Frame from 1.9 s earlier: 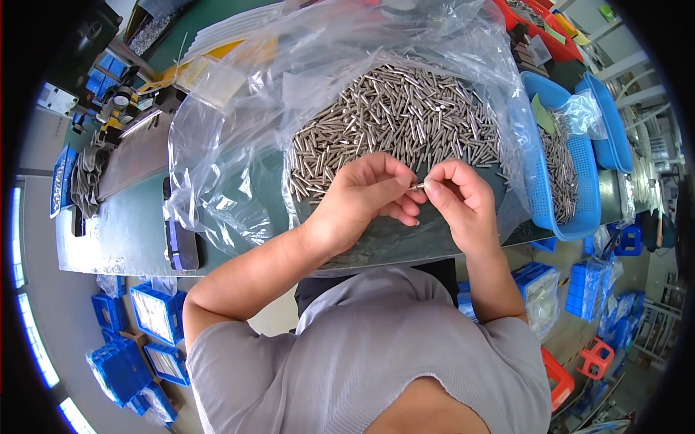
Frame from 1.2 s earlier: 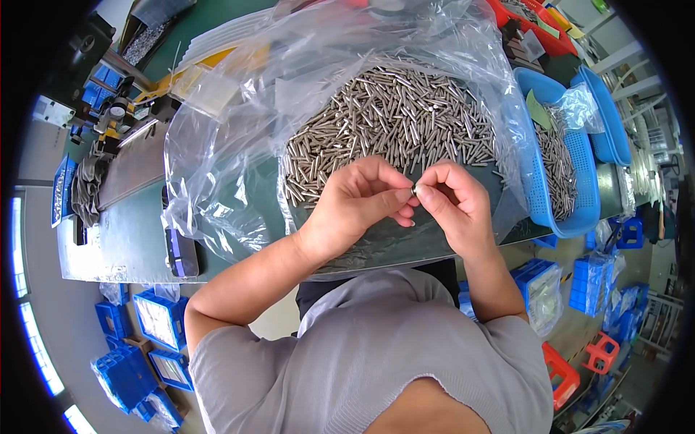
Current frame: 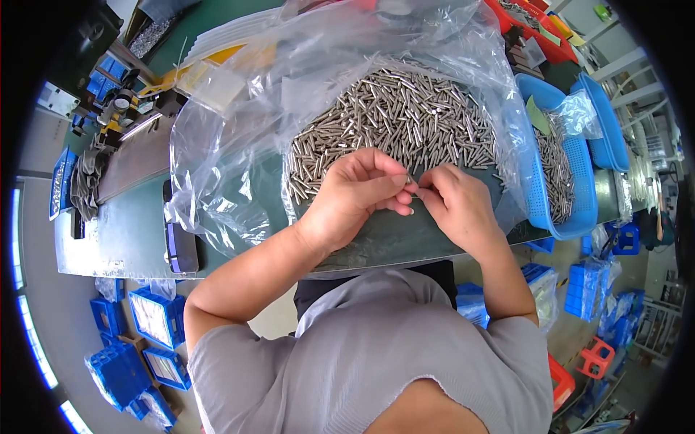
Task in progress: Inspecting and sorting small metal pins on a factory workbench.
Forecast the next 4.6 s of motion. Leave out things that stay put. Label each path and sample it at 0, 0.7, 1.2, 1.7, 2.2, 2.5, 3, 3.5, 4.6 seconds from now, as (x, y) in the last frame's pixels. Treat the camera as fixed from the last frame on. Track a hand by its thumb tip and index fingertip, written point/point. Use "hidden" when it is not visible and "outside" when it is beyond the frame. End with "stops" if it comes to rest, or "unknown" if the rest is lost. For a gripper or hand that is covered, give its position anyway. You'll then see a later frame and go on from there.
small metal ring gauge: (408, 179) (409, 186) (396, 179) (388, 152) (395, 161) (397, 164) (412, 185) (413, 192) (407, 180)
left hand: (398, 176)/(401, 174) (400, 183)/(402, 181) (386, 177)/(392, 175) (376, 149)/(380, 148) (384, 158)/(390, 155) (386, 160)/(392, 158) (403, 181)/(403, 178) (407, 188)/(408, 185) (396, 178)/(401, 173)
right hand: (424, 190)/(431, 182) (419, 188)/(419, 181) (571, 164)/(576, 162) (423, 186)/(418, 175) (424, 192)/(423, 184) (431, 190)/(435, 183) (438, 180)/(444, 177) (419, 188)/(427, 183) (430, 179)/(431, 172)

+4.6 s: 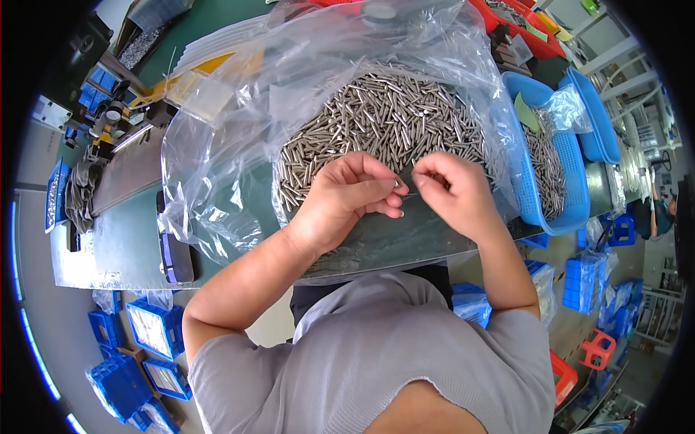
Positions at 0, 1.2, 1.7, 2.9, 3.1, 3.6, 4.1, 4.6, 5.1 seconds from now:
small metal ring gauge: (396, 183) (375, 158) (391, 174) (389, 173) (372, 155) (382, 164) (398, 186) (401, 182) (380, 166)
small steel pin: hidden hidden (400, 186) (433, 170) hidden hidden hidden hidden hidden
left hand: (386, 181)/(391, 177) (364, 156)/(368, 152) (381, 173)/(383, 169) (379, 172)/(382, 169) (363, 154)/(367, 151) (369, 161)/(373, 157) (387, 182)/(392, 178) (392, 180)/(394, 179) (368, 164)/(374, 161)
right hand: (420, 181)/(421, 174) (422, 169)/(417, 166) (413, 189)/(416, 182) (447, 163)/(441, 165) (413, 176)/(412, 172) (403, 186)/(408, 181) (421, 165)/(417, 166) (409, 181)/(409, 182) (566, 165)/(572, 158)

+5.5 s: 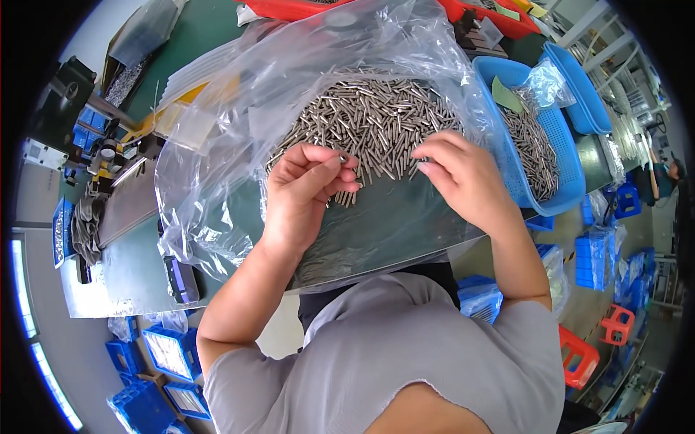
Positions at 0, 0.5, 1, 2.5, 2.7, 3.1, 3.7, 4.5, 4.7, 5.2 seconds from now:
small metal ring gauge: (342, 159) (348, 164) (359, 173) (349, 164) (351, 164) (365, 175) (377, 192) (357, 169) stops
small steel pin: hidden hidden hidden (366, 202) (366, 202) (382, 191) (378, 192) hidden hidden hidden
left hand: (330, 159)/(335, 156) (336, 163)/(342, 160) (348, 172)/(353, 167) (340, 164)/(344, 162) (341, 164)/(345, 160) (353, 174)/(356, 172) (368, 191)/(372, 186) (347, 168)/(350, 166) stops
right hand: (431, 163)/(429, 150) (384, 190)/(383, 175) (402, 194)/(402, 187) (426, 142)/(411, 151) (386, 197)/(384, 189) (398, 188)/(403, 183) (389, 191)/(395, 185) (386, 185)/(380, 177) (387, 187)/(382, 179) (389, 187)/(389, 180)

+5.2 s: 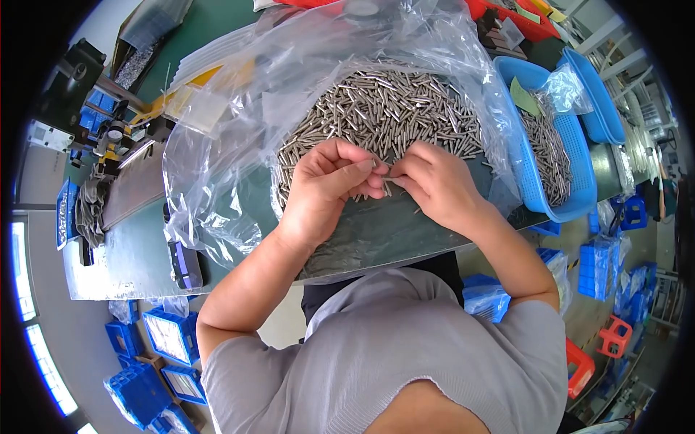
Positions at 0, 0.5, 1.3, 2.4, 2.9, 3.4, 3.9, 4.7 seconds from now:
small metal ring gauge: (375, 164) (387, 177) (371, 158) (368, 157) (383, 172) (384, 179) (385, 179) (380, 175)
left hand: (364, 161)/(370, 158) (376, 176)/(380, 170) (361, 157)/(364, 153) (359, 154)/(364, 152) (372, 170)/(376, 168) (377, 175)/(379, 173) (377, 178)/(379, 173) (370, 172)/(373, 169)
right hand: (403, 180)/(403, 174) (418, 170)/(420, 166) (447, 136)/(433, 147) (406, 176)/(406, 173) (415, 164)/(417, 160) (393, 177)/(401, 174) (391, 175)/(395, 177) (558, 143)/(563, 133)

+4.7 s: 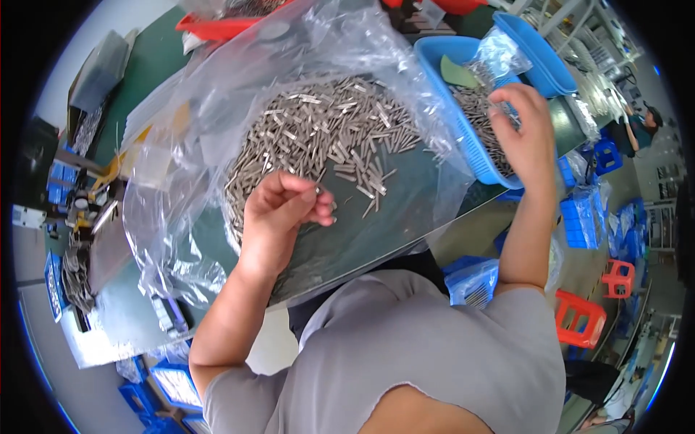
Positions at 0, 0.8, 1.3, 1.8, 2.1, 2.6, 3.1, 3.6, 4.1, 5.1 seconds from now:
small metal ring gauge: (318, 190) (318, 188) (333, 200) (332, 200) (331, 199) (330, 198) (321, 187) (324, 189) (331, 196) (328, 195)
small steel pin: hidden (350, 199) (339, 198) (332, 200) (332, 199) (332, 197) hidden hidden hidden hidden
small steel pin: hidden hidden hidden hidden hidden hidden (361, 189) (350, 193) (338, 192) hidden
left hand: (307, 189)/(310, 186) (310, 190)/(313, 185) (325, 201)/(326, 198) (322, 199)/(323, 197) (321, 199)/(323, 196) (321, 196)/(324, 194) (312, 187)/(319, 181) (313, 189)/(321, 184) (322, 196)/(326, 189) (320, 195)/(323, 192)
right hand: (494, 108)/(497, 97) (364, 197)/(367, 190) (350, 193)/(357, 188) (334, 197)/(346, 197) (330, 198)/(345, 201) (339, 198)/(343, 194) (376, 196)/(377, 184) (364, 189)/(368, 184) (349, 185)/(357, 179) (390, 174)/(386, 167)

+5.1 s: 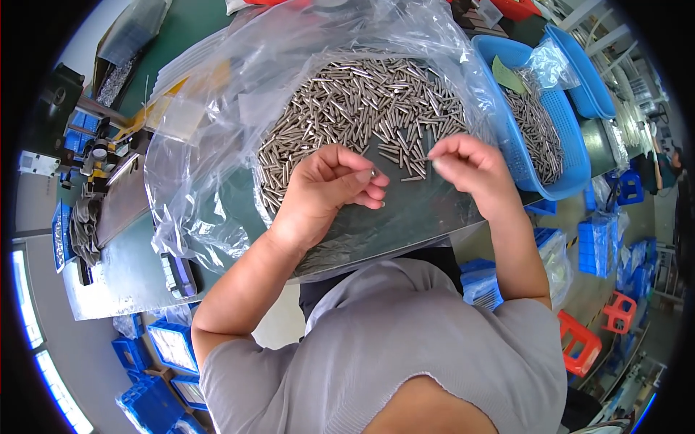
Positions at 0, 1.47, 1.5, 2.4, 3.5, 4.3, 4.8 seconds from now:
small metal ring gauge: (372, 173) (373, 172) (372, 170) (362, 159) (378, 179) (368, 180) (362, 162)
small steel pin: (412, 179) (391, 167) (402, 162) hidden hidden hidden hidden
small steel pin: hidden hidden hidden (393, 166) (381, 176) hidden hidden
left hand: (365, 171)/(368, 169) (366, 172)/(368, 171) (365, 171)/(366, 170) (352, 157)/(355, 154) (371, 179)/(373, 174) (359, 179)/(364, 175) (354, 162)/(356, 158)
right hand: (437, 163)/(433, 156) (406, 155)/(404, 158) (416, 147)/(412, 153) (407, 168)/(415, 162) (384, 172)/(391, 171) (531, 120)/(538, 116) (399, 168)/(404, 160)

